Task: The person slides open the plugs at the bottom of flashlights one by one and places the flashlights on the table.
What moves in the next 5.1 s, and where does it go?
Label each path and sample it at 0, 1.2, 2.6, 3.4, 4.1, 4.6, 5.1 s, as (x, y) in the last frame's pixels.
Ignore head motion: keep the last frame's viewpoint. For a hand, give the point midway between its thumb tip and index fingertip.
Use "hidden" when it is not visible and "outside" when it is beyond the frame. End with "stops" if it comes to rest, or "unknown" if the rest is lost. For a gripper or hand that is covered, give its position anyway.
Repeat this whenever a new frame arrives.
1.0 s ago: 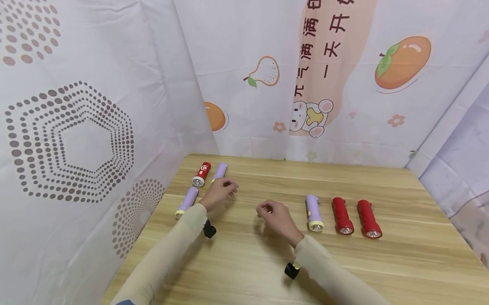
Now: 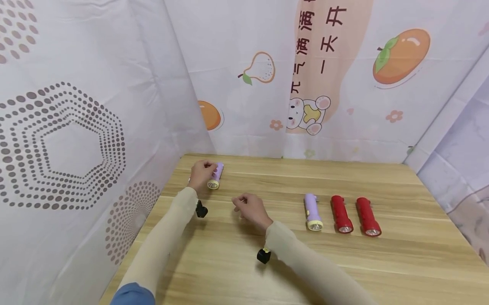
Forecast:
purple flashlight with yellow rim: (216, 175) (216, 175) (219, 177) (218, 177) (219, 178) (224, 181) (232, 186)
left hand: (214, 166) (211, 166) (217, 165) (216, 163) (216, 164) (221, 165) (228, 169)
right hand: (231, 203) (218, 193) (216, 189) (216, 189) (218, 190) (224, 192) (232, 196)

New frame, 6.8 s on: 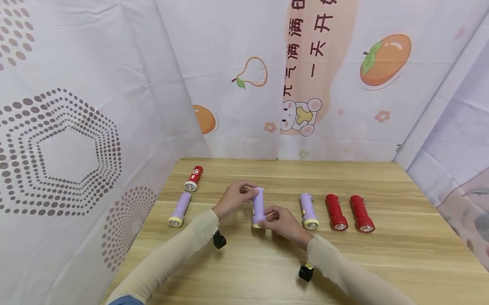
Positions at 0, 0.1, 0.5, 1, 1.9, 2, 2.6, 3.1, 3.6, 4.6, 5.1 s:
purple flashlight with yellow rim: (258, 208) (259, 208) (259, 209) (261, 209) (262, 210) (262, 212) (263, 215) stops
left hand: (256, 191) (257, 191) (258, 193) (259, 193) (261, 197) (261, 199) (263, 207) (262, 210) (260, 206) stops

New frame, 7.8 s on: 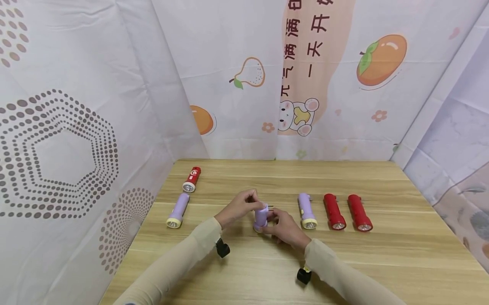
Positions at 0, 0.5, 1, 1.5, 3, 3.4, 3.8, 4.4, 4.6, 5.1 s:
purple flashlight with yellow rim: (261, 217) (261, 216) (261, 218) (262, 215) (279, 209) stops
left hand: (259, 207) (261, 208) (260, 210) (260, 205) (276, 191) (276, 192) (275, 193) stops
right hand: (259, 226) (259, 226) (260, 227) (261, 226) (280, 221) stops

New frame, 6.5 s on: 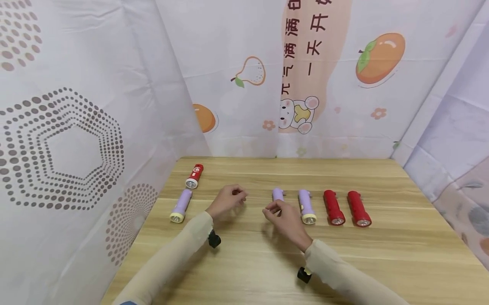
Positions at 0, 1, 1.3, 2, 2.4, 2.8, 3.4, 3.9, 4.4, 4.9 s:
left hand: (245, 195) (196, 178) (182, 181) (177, 188) (179, 190) (182, 190) stops
right hand: (263, 212) (233, 219) (226, 219) (203, 222) (195, 222) (185, 223) (176, 222) (178, 220) (177, 221) (181, 216)

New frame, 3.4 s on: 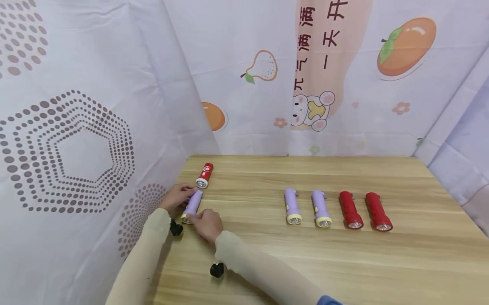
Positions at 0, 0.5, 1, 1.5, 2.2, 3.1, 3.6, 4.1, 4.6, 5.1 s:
purple flashlight with yellow rim: (192, 206) (193, 206) (194, 206) (197, 206) (217, 205) (246, 211) (256, 216) (258, 217) stops
left hand: (193, 191) (194, 192) (195, 193) (195, 191) (212, 190) (241, 196) (250, 200) (252, 201) stops
right hand: (187, 223) (188, 222) (187, 222) (192, 217) (215, 216) (247, 227) (256, 232) (258, 233) stops

